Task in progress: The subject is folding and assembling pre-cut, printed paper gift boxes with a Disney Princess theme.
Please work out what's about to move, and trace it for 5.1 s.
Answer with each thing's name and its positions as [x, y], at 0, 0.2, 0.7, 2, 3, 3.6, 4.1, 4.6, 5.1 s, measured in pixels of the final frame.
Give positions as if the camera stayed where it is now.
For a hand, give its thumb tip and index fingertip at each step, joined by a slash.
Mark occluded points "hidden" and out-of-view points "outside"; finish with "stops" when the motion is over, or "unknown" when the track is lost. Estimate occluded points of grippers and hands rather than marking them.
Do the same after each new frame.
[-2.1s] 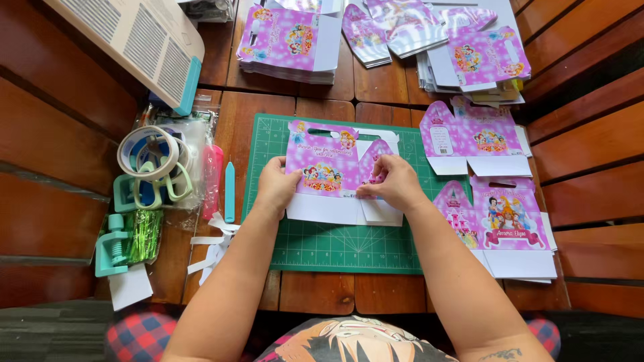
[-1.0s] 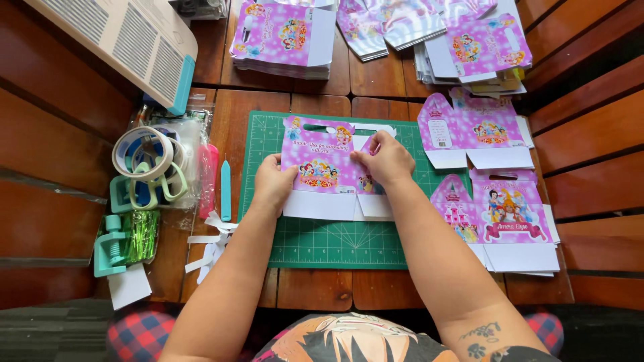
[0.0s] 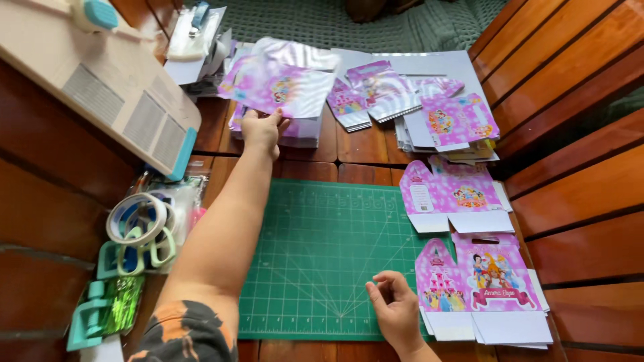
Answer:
flattened pink princess gift box: [280, 80] [276, 86] [279, 99] [278, 112] stops
pink box panel with castle and name banner: [481, 285] [481, 285] [481, 285] [481, 285] [484, 285] [425, 231] [518, 271] [480, 284] [479, 285]
left hand: [281, 108]/[271, 112] [284, 111]/[273, 116] [280, 127]/[269, 137] [318, 252]/[316, 246] [320, 253]/[317, 249] [387, 292]/[390, 272] [398, 299]/[397, 290] [424, 316]/[420, 293] [422, 309]/[419, 288]
right hand: [369, 287]/[373, 284] [368, 286]/[374, 284] [368, 285]/[373, 283] [422, 239]/[437, 211] [494, 311]/[486, 300] [453, 256]/[456, 250] [497, 315]/[492, 315] [446, 337]/[449, 317] [445, 336]/[448, 318]

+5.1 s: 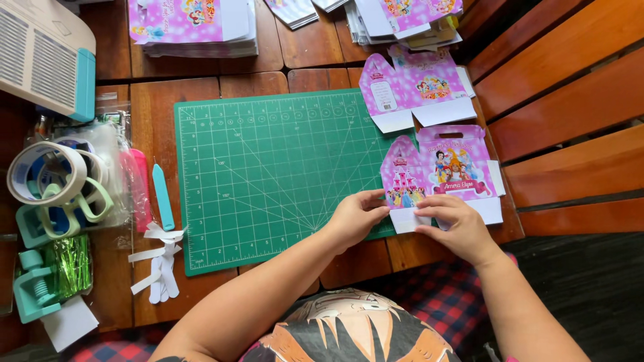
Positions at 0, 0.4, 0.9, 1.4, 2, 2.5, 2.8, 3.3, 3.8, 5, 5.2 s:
pink box panel with castle and name banner: [445, 176] [445, 176] [445, 176] [446, 178] [444, 112] [297, 46] [221, 44] [290, 105] [295, 109] [275, 107] [262, 111]
left hand: [392, 209]/[387, 191] [398, 205]/[389, 190] [403, 203]/[399, 186] [405, 208]/[391, 185] [427, 211]/[412, 161] [362, 145]/[335, 112] [268, 121]/[258, 105] [235, 108]/[235, 116] [293, 164]/[281, 128] [272, 151]/[270, 145] [261, 152]/[261, 145]
right hand: [415, 229]/[416, 213] [414, 233]/[419, 205] [418, 231]/[423, 200] [418, 225]/[422, 201] [460, 116]/[464, 117] [255, 92]/[208, 38] [239, 155]/[247, 87] [343, 142]/[344, 125] [325, 160]/[328, 128] [331, 143]/[332, 121] [368, 131]/[378, 108]

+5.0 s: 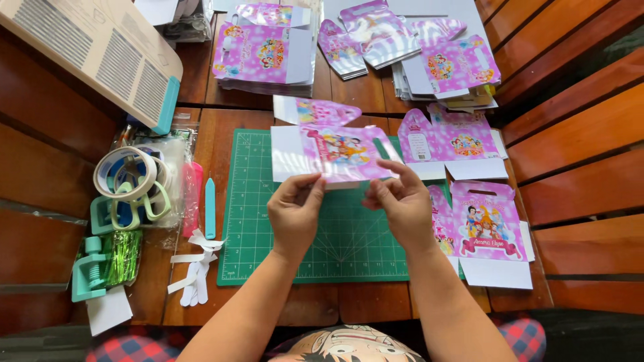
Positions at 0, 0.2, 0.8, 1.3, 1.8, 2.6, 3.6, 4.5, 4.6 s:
pink box panel with castle and name banner: [330, 144] [315, 146] [316, 149] [316, 149] [312, 154] [304, 141] [283, 130] [290, 127] [290, 127]
pink box panel with round princess picture and barcode label: [453, 143] [453, 143] [456, 143] [464, 122] [423, 176] [449, 207] [345, 240] stops
left hand: [322, 181]/[320, 176] [309, 181]/[309, 175] [314, 189]/[310, 175] [308, 196]/[307, 177] [305, 204]/[301, 207] [296, 167]/[294, 149] [267, 132]/[301, 138] [274, 133]/[305, 149] [273, 134]/[306, 149]
right hand: [374, 181]/[378, 163] [406, 176]/[418, 157] [419, 174]/[422, 164] [474, 128]/[469, 128] [449, 184]/[463, 181] [504, 180]/[515, 178] [300, 169]/[287, 153] [309, 171]/[300, 154] [309, 170]/[301, 156]

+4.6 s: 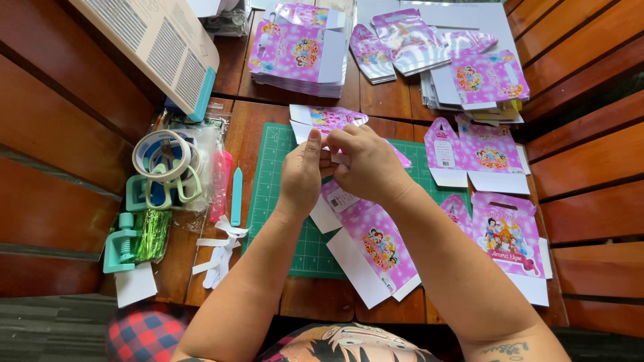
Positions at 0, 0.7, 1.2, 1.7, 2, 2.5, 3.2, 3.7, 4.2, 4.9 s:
pink box panel with castle and name banner: [329, 124] [330, 125] [332, 128] [338, 135] stops
left hand: [314, 129]/[342, 147] [317, 134]/[336, 142] [320, 135]/[344, 145] [318, 136]/[338, 144] [320, 136]/[339, 142] [321, 141]/[338, 142] [323, 140]/[340, 142] [325, 140]/[342, 142] [328, 140]/[348, 152] [331, 140]/[350, 154]

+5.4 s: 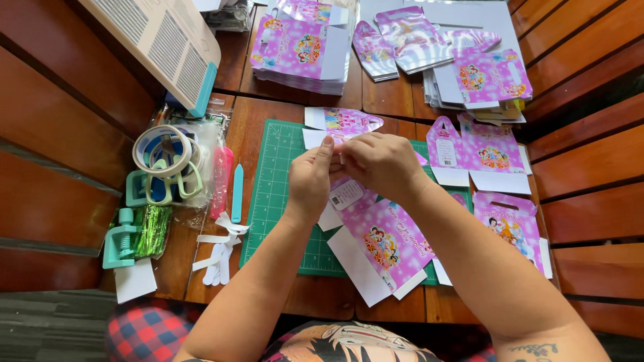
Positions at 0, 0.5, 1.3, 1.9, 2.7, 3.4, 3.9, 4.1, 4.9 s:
pink box panel with castle and name banner: [342, 129] [346, 131] [341, 128] [339, 126] [335, 121] [329, 117] [327, 118] [323, 118] [319, 116]
left hand: [330, 134]/[350, 148] [329, 146]/[336, 132] [347, 158]/[326, 118] [345, 160]/[335, 119] stops
right hand: [342, 157]/[342, 149] [353, 161]/[342, 156] [357, 154]/[351, 150] [352, 154]/[350, 149] stops

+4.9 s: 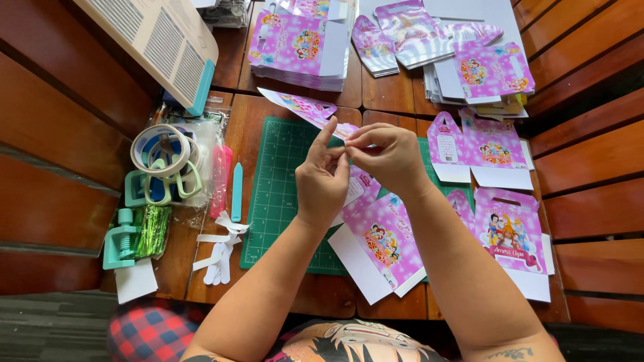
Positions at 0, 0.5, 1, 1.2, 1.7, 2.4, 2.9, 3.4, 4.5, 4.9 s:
pink box panel with castle and name banner: [316, 115] [317, 114] [323, 118] [323, 117] [322, 116] [320, 117] [321, 119] [331, 125] [315, 95] [330, 99]
left hand: [342, 157]/[330, 118] [344, 158]/[332, 120] [344, 159]/[334, 118] [343, 159]/[331, 119] [343, 159]/[326, 118] [342, 158]/[324, 120] [343, 161]/[326, 119] [344, 166]/[343, 143] [282, 111]/[292, 93] [299, 116]/[310, 96]
right hand: [349, 149]/[348, 143] [348, 150]/[349, 145] [350, 153]/[349, 148] [348, 154]/[348, 152] [352, 151]/[349, 147] [349, 151]/[350, 149] [352, 150]/[352, 151] [367, 141]/[366, 138] [295, 187]/[286, 179] [354, 190]/[359, 170]

